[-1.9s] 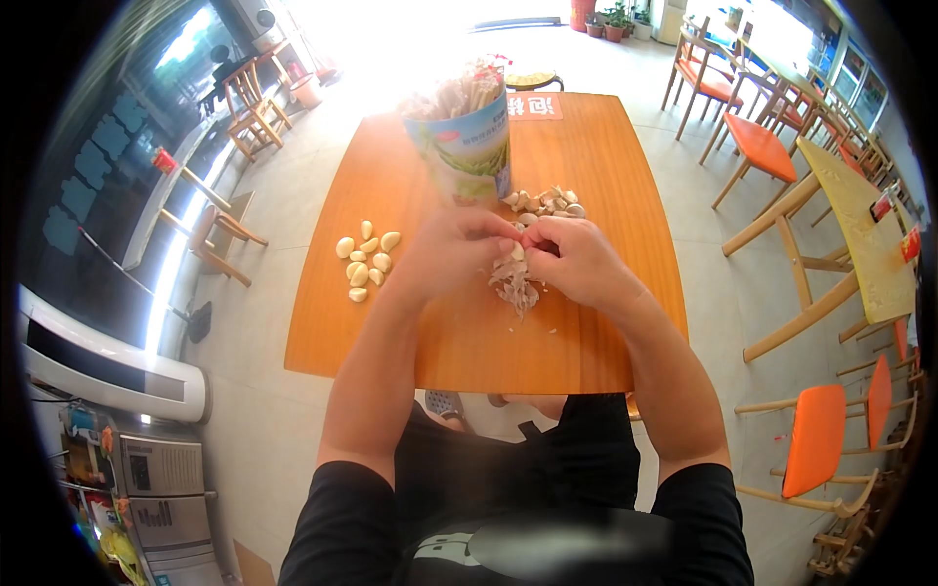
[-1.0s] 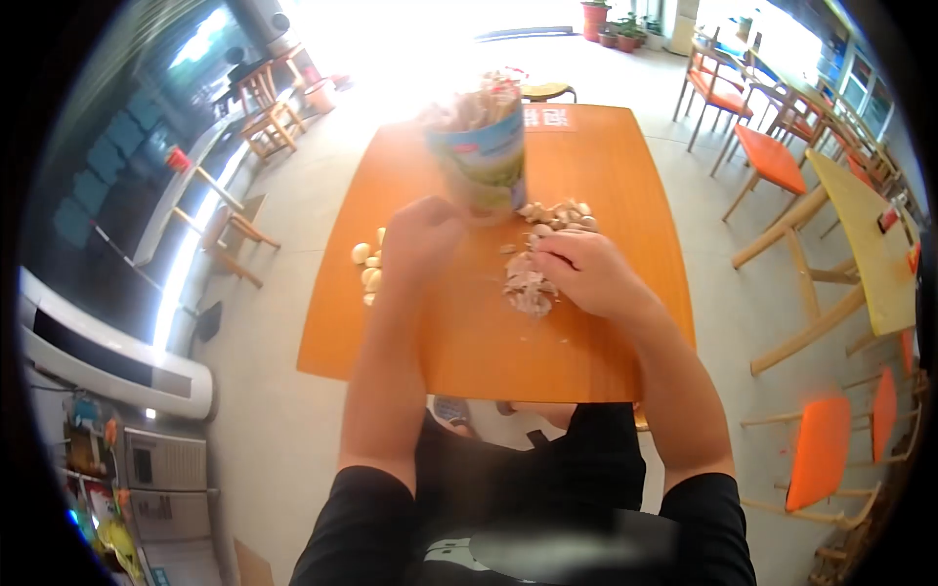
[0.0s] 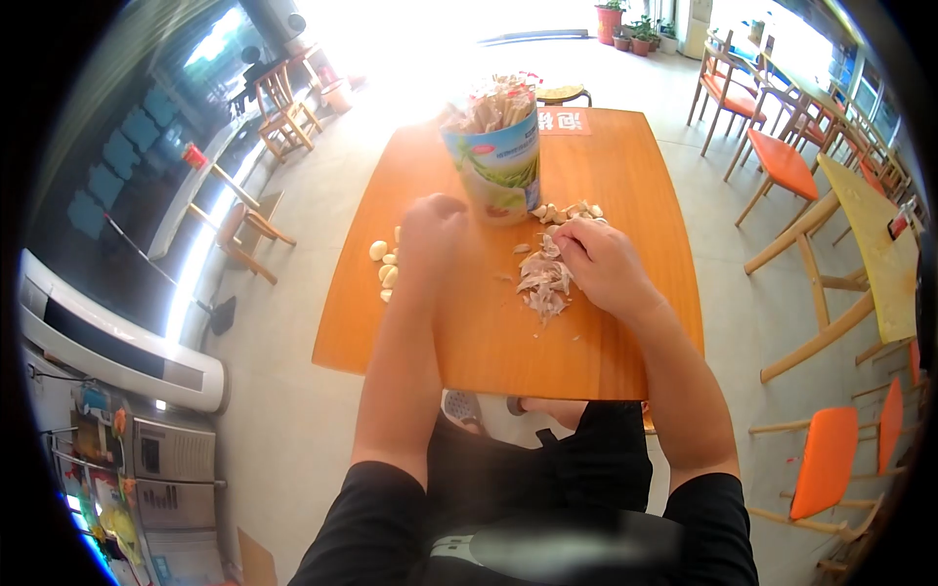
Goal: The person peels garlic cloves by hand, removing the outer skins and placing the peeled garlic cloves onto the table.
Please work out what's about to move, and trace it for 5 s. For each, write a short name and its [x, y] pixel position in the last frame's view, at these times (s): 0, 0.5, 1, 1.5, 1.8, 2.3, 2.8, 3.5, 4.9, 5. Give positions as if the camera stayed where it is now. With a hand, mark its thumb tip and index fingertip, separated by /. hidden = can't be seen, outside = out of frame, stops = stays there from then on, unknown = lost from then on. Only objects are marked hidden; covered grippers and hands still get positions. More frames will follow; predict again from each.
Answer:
small garlic clove: hidden [533, 234] [540, 232] stops
left hand: [454, 220]/[460, 216] [521, 230]/[535, 215] [534, 227]/[550, 214] [531, 225]/[538, 216] [532, 225]/[538, 221] [536, 232]/[540, 228] [542, 235]/[547, 228] [533, 231]/[535, 222] [543, 236]/[546, 222] [544, 238]/[545, 223]
right hand: [564, 242]/[563, 242] [544, 251]/[547, 244] [552, 237]/[552, 229] [554, 238]/[554, 232] unknown

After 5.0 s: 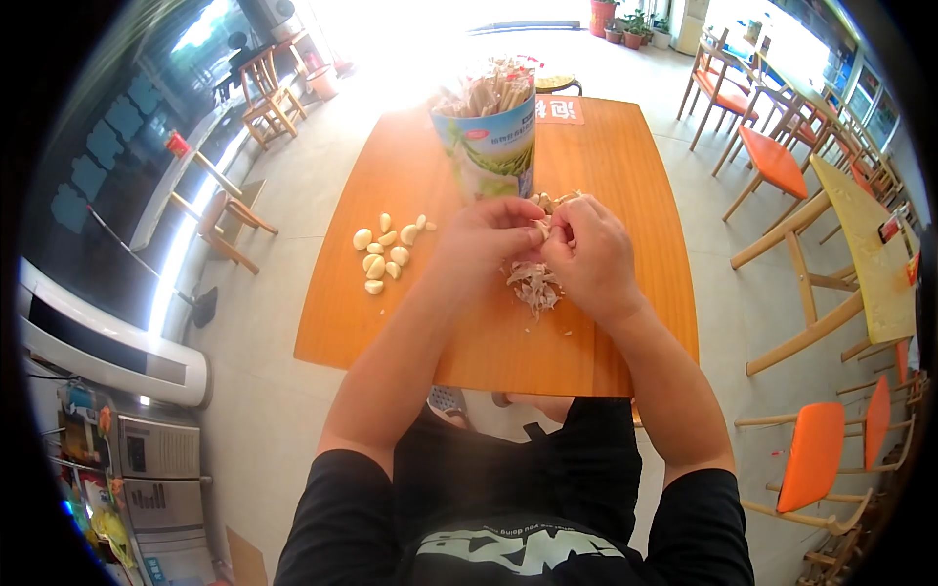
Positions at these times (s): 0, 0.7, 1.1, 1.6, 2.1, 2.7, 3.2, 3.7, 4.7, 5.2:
left hand: [540, 229]/[541, 213] [545, 237]/[544, 228] [537, 229]/[535, 214] [542, 241]/[541, 231] [541, 230]/[546, 222] [516, 206]/[528, 201] [533, 216]/[537, 220] [533, 221]/[536, 227] stops

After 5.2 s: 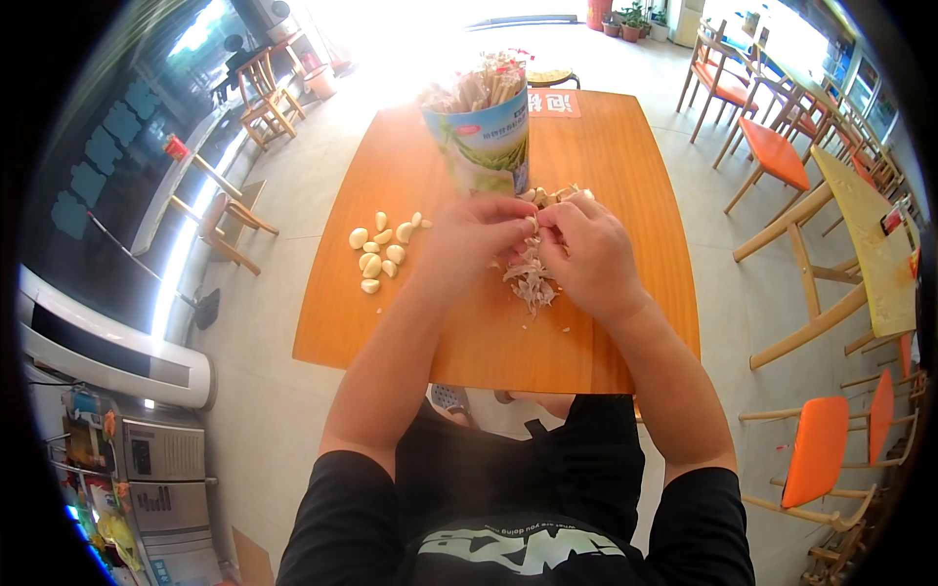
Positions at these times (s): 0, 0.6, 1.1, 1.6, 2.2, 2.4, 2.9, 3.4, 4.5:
small garlic clove: [533, 223] hidden hidden hidden [438, 232] [438, 232] [438, 232] hidden hidden
small garlic clove: hidden [507, 234] [510, 233] [534, 214] [542, 223] [541, 223] [545, 221] [536, 214] [542, 211]
left hand: [526, 224]/[531, 214] [434, 209]/[435, 201] [500, 230]/[506, 219] [521, 218]/[523, 211] [535, 231]/[536, 222] [533, 230]/[533, 222] [538, 230]/[543, 224] [525, 215]/[530, 204] [528, 215]/[531, 206]

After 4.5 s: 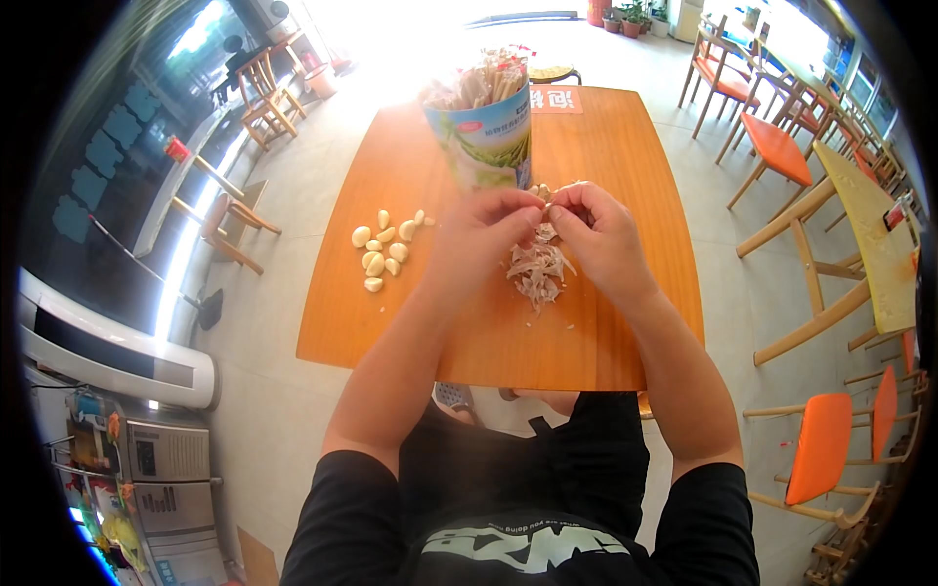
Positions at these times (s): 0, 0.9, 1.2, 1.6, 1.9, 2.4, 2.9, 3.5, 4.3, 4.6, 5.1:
small garlic clove: [545, 208] [534, 221] [538, 223] [540, 223] [543, 230] [531, 212] [537, 221] [540, 226] [543, 226] [537, 220] [539, 213]
right hand: [553, 211]/[553, 208] [549, 225]/[550, 219] [550, 225]/[557, 225] [550, 222]/[558, 225] [563, 212]/[571, 210] [552, 223]/[556, 217] [549, 228]/[557, 228] [565, 220]/[569, 220] [554, 226]/[555, 225] [565, 215]/[566, 215] [550, 217]/[551, 214]

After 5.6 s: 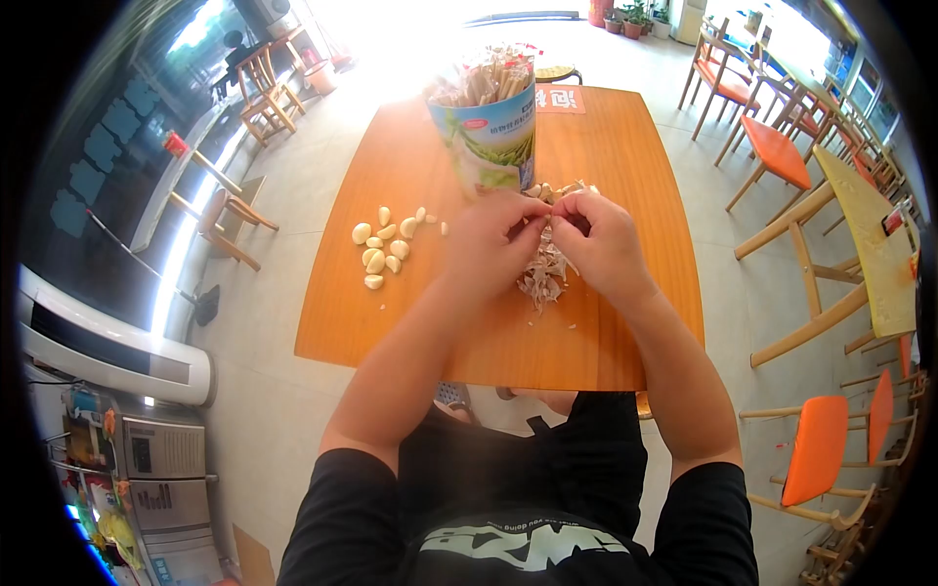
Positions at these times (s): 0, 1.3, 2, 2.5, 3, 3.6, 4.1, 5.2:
small garlic clove: [550, 215] [544, 207] [553, 216] [550, 212] [552, 217] [545, 209] hidden [426, 225]
left hand: [538, 220]/[542, 210] [532, 206]/[537, 199] [540, 218]/[542, 213] [537, 217]/[539, 208] [538, 222]/[542, 213] [538, 211]/[547, 196] [438, 197]/[435, 188] [538, 227]/[531, 225]

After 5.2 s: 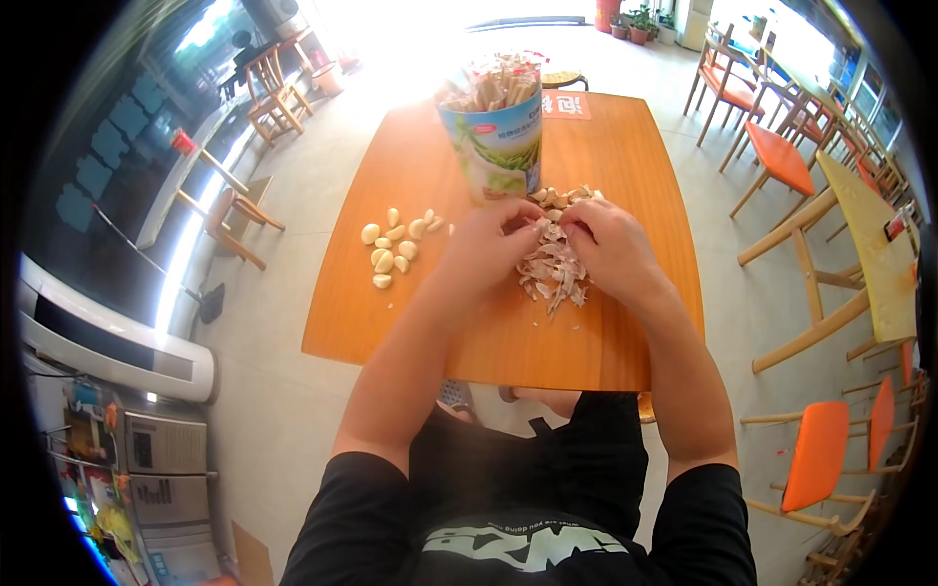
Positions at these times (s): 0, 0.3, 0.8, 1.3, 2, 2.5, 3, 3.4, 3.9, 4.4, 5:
left hand: [543, 230]/[537, 228] [553, 229]/[550, 225] [559, 234]/[552, 230] [551, 224]/[551, 227] [543, 213]/[550, 217] [530, 203]/[541, 207] [537, 210]/[539, 213] [540, 213]/[544, 218] [540, 225]/[548, 222] [532, 209]/[542, 202] [541, 216]/[546, 214]
right hand: [573, 225]/[571, 224] [563, 221]/[557, 218] [562, 218]/[563, 220] [564, 215]/[563, 213] [562, 214]/[556, 210] [559, 225]/[559, 220] [557, 228]/[558, 224] [559, 229]/[565, 231] [583, 215]/[586, 216] [561, 226]/[564, 223] [561, 230]/[566, 230]

